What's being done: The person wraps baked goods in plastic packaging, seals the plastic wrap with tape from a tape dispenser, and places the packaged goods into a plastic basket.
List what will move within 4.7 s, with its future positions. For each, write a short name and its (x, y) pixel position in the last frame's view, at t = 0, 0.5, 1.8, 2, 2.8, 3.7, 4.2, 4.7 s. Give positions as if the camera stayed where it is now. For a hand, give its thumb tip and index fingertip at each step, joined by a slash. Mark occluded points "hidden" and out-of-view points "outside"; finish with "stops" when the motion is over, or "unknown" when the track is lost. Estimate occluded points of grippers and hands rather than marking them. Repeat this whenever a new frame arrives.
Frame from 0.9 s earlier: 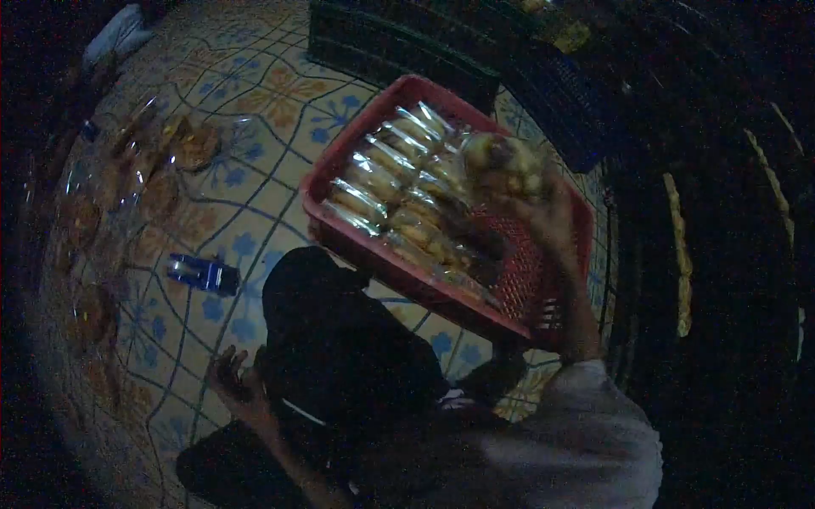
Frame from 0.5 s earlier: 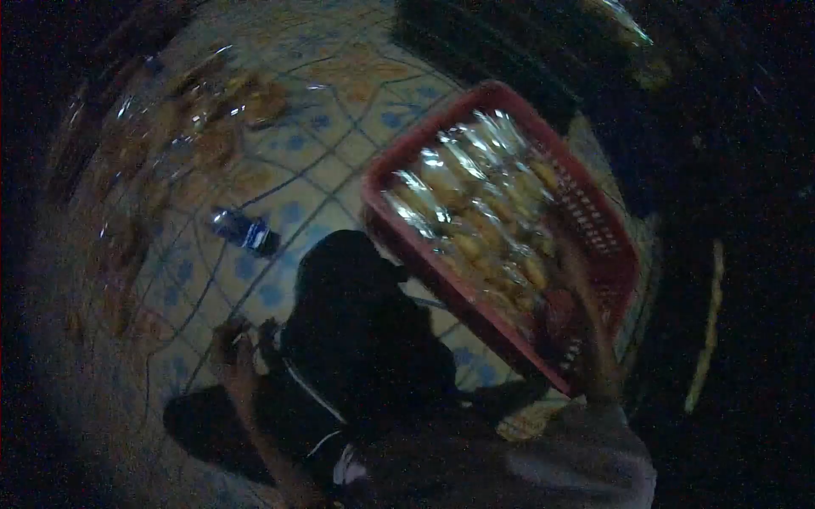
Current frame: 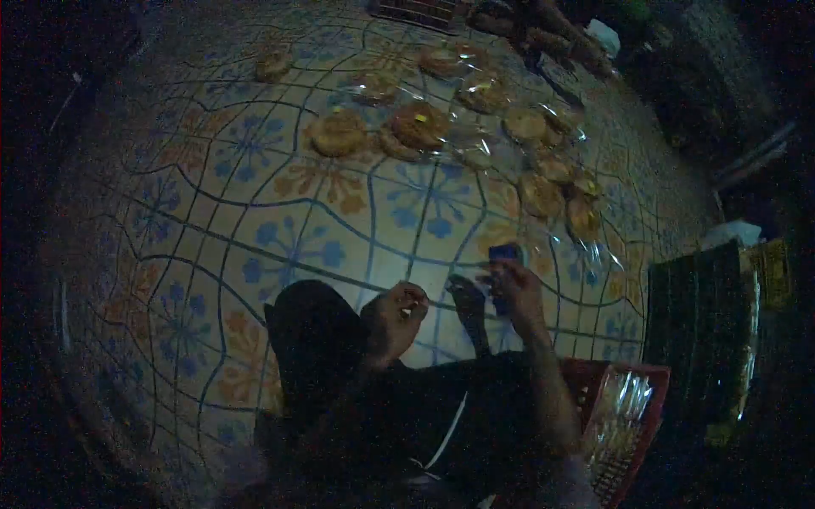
plastic-wrapped brown round pastry with yellow label: (419, 125) (429, 131) (480, 402) (465, 437) (502, 349) (449, 317) (456, 310) (456, 309)
left hand: (423, 302)/(419, 295) (426, 281)/(424, 275) (490, 399)/(459, 333) unknown
right hand: (501, 268)/(501, 255) (485, 161)/(484, 164) (580, 425)/(655, 344) (474, 444)/(510, 396) (536, 349)/(544, 334) (479, 342)/(479, 339) (481, 334)/(480, 334) (483, 329)/(480, 330)

